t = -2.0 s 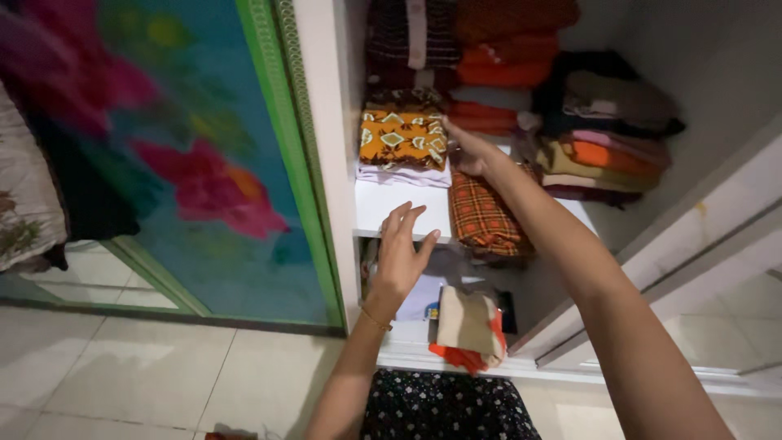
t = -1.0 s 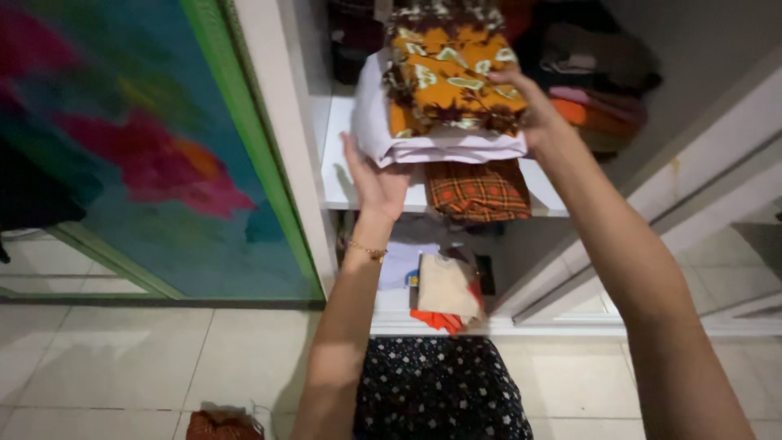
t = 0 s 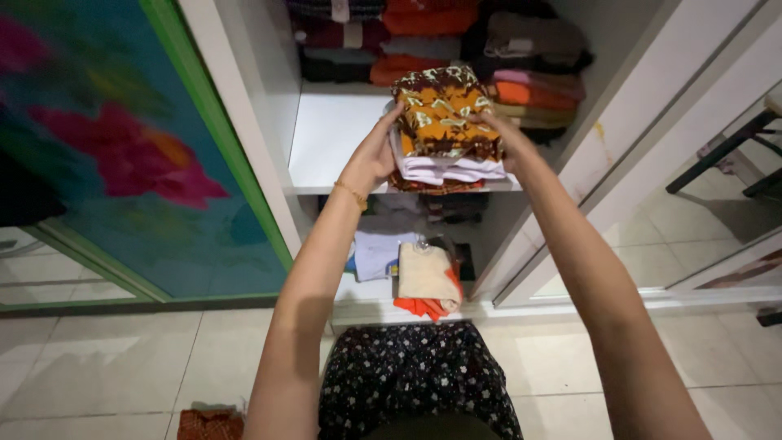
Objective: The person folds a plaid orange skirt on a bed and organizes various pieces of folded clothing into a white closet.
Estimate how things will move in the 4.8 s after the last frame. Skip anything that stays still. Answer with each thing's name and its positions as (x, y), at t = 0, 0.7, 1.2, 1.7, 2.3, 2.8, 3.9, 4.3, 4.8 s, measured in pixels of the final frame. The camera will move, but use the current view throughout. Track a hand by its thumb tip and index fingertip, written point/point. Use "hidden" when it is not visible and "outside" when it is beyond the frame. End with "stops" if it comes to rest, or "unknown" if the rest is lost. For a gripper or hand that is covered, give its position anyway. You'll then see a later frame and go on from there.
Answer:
folded orange and plaid clothes bundle: (430, 15) (430, 15) outside outside outside outside (333, 96) (329, 109) (333, 104)
left hand: (401, 100)/(420, 107) (439, 42)/(433, 54) outside/(420, 0) (407, 4)/(407, 15) outside outside (302, 127)/(320, 104) (316, 154)/(322, 160) (321, 114)/(310, 113)
right hand: (477, 115)/(470, 117) (471, 67)/(477, 63) outside outside outside outside (344, 56)/(354, 42) (318, 83)/(339, 52) (342, 68)/(344, 57)

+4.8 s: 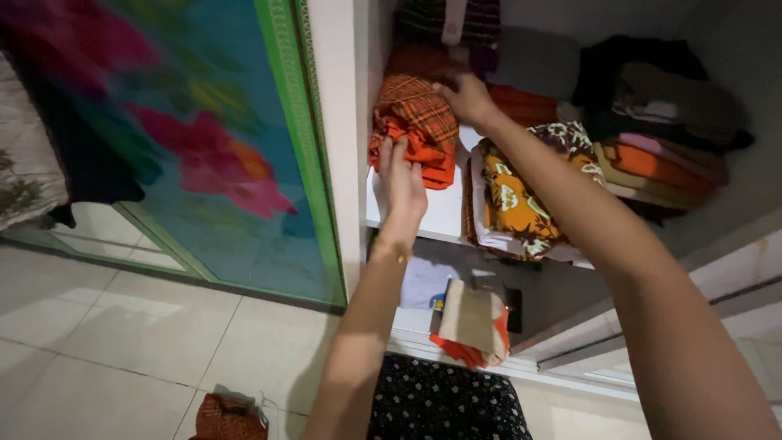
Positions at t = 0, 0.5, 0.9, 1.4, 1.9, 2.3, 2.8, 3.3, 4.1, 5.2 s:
folded yellow batik and white clothes: (533, 196) (533, 196) (533, 196) (533, 196) (533, 196) (533, 196) (533, 196) (534, 193) (571, 104) (427, 75)
folded orange and plaid clothes bundle: (415, 125) (419, 115) (422, 97) (419, 106) (409, 109) (414, 119) (442, 158) stops
left hand: (402, 139)/(389, 131) (414, 163)/(417, 156) (417, 131)/(395, 117) (462, 107)/(438, 83) (451, 145)/(417, 115) (450, 146)/(417, 118) (419, 156)/(453, 105) (484, 206)/(463, 180) (447, 110)/(426, 82) (439, 161)/(417, 134)
right hand: (433, 87)/(438, 74) (448, 68)/(440, 85) (447, 53)/(438, 54) (434, 79)/(456, 83) (410, 100)/(416, 88) (401, 109)/(397, 87) (586, 118)/(583, 81) (595, 198)/(570, 203) (648, 114)/(596, 102) (470, 78)/(449, 85)

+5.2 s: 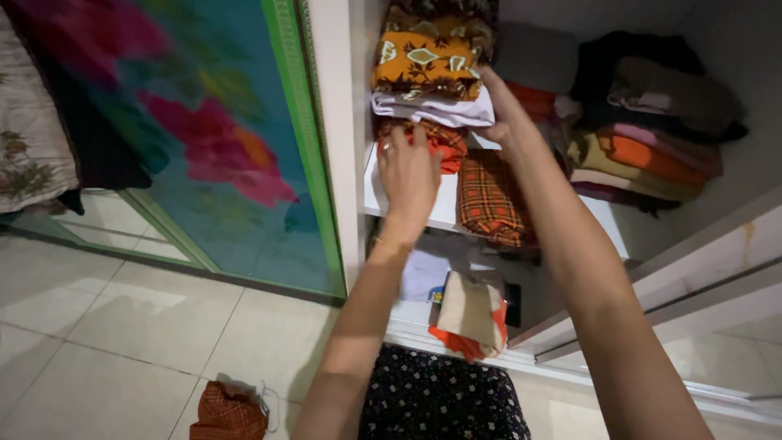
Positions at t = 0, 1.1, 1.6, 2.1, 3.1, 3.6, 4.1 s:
folded yellow batik and white clothes: (430, 64) (423, 78) (424, 83) (432, 87) (427, 78) (427, 78) (458, 72)
folded orange and plaid clothes bundle: (430, 144) (430, 144) (430, 144) (430, 144) (430, 144) (430, 144) (448, 145)
folded orange plaid skirt: (495, 199) (495, 199) (495, 199) (495, 199) (546, 199) (526, 209) (526, 209)
left hand: (441, 153)/(419, 125) (478, 69)/(431, 51) (449, 92)/(422, 59) (447, 85)/(416, 55) (521, 225)/(507, 205) (446, 187)/(427, 172) (417, 158)/(409, 137)
right hand: (474, 67)/(452, 74) (472, 130)/(470, 115) (431, 42)/(439, 23) (504, 25)/(496, 25) (523, 173)/(521, 148) (457, 108)/(452, 109) (496, 139)/(503, 114)

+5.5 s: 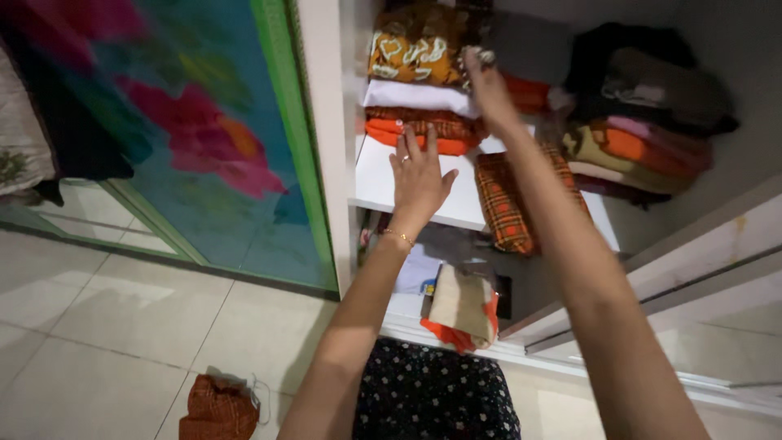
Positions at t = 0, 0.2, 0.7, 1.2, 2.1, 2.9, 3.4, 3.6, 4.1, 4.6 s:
folded yellow batik and white clothes: (423, 59) (432, 58) (427, 63) (436, 67) (436, 67) (436, 67) (443, 73) (457, 116) stops
folded orange and plaid clothes bundle: (423, 131) (428, 130) (429, 131) (429, 131) (455, 147) (434, 158) stops
folded orange plaid skirt: (519, 202) (519, 202) (519, 202) (519, 202) (519, 202) (519, 202) (519, 202) (519, 202) (529, 218) (558, 290)
left hand: (456, 173)/(428, 127) (456, 174)/(430, 127) (458, 177)/(443, 137) (467, 180)/(471, 143) (481, 92)/(490, 75) (483, 100)/(484, 64) (463, 72)/(439, 47) (487, 132)/(462, 104) (520, 202)/(514, 182) (517, 275)/(555, 220)
right hand: (473, 55)/(476, 93) (490, 33)/(497, 7) (421, 120)/(409, 46) (494, 148)/(502, 120) (504, 115)/(500, 96) (521, 61)/(525, 54) (485, 78)/(489, 51) (563, 128)/(573, 101) (569, 223)/(578, 214) (644, 279)/(598, 245)

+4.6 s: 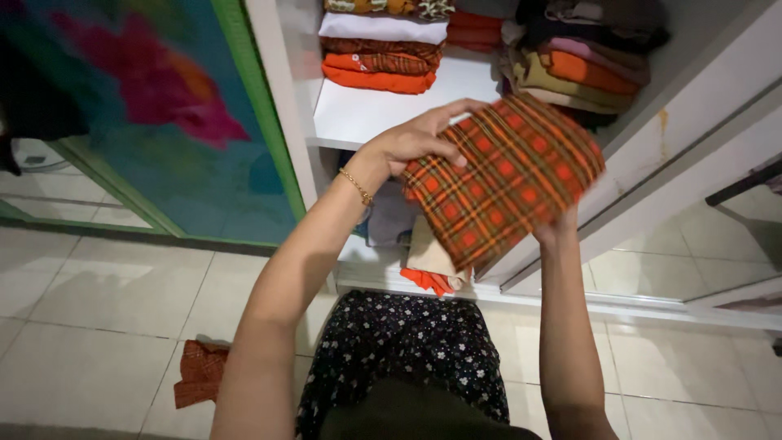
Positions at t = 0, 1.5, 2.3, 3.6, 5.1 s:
folded orange plaid skirt: (503, 180) (496, 154) outside outside hidden
left hand: (463, 165)/(495, 112) (399, 91)/(438, 111) outside (424, 49)/(418, 0) (387, 235)/(368, 227)
right hand: (581, 169)/(542, 148) (536, 160)/(545, 144) outside outside (442, 264)/(442, 246)

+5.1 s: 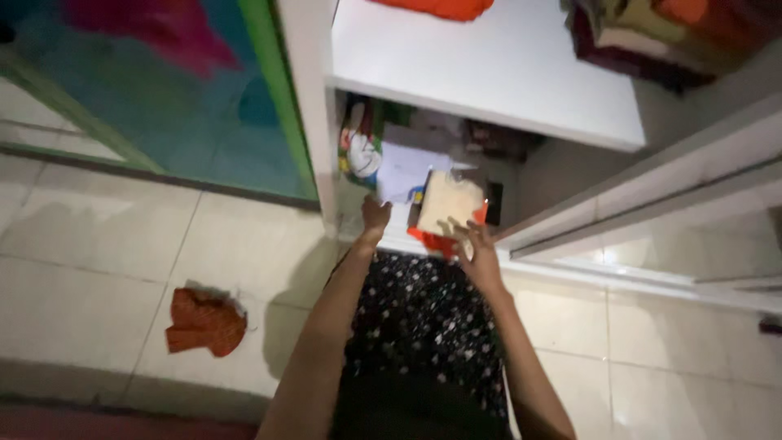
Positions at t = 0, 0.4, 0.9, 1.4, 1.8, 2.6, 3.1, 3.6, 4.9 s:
folded white shirt with badge: (407, 167) (407, 167) (417, 163) (449, 244) (462, 243) (490, 224) (501, 244) (466, 280) (520, 127)
left hand: (394, 198)/(374, 186) (399, 181)/(383, 186) (409, 162)/(403, 153) (409, 230)/(421, 204) (416, 201)/(434, 192) (432, 242)/(432, 211) (434, 241)/(446, 228) (478, 262)/(492, 243) (453, 81)/(466, 45)
right hand: (457, 245)/(458, 225) (444, 251)/(445, 222) (442, 252)/(448, 224) (477, 223)/(453, 214) (504, 250)/(504, 233) (519, 261)/(522, 229) (522, 248)/(520, 228) (513, 296)/(506, 240) (582, 135)/(580, 104)

